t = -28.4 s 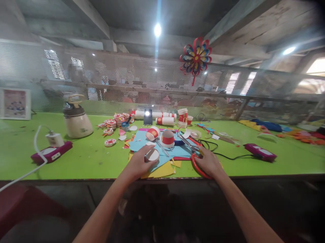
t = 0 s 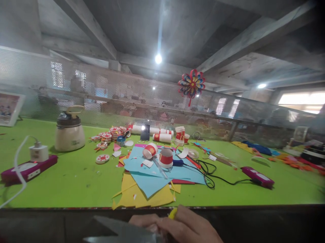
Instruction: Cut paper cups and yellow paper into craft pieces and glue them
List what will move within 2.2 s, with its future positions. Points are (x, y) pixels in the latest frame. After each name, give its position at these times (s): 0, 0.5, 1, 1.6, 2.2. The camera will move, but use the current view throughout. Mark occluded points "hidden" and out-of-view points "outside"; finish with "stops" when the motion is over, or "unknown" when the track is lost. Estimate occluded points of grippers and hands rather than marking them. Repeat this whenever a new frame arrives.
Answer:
red and white paper cup bottom: hidden hidden (144, 217) (145, 223) (148, 224)
scissors with red and yellow handles: hidden (188, 204) (198, 227) outside outside

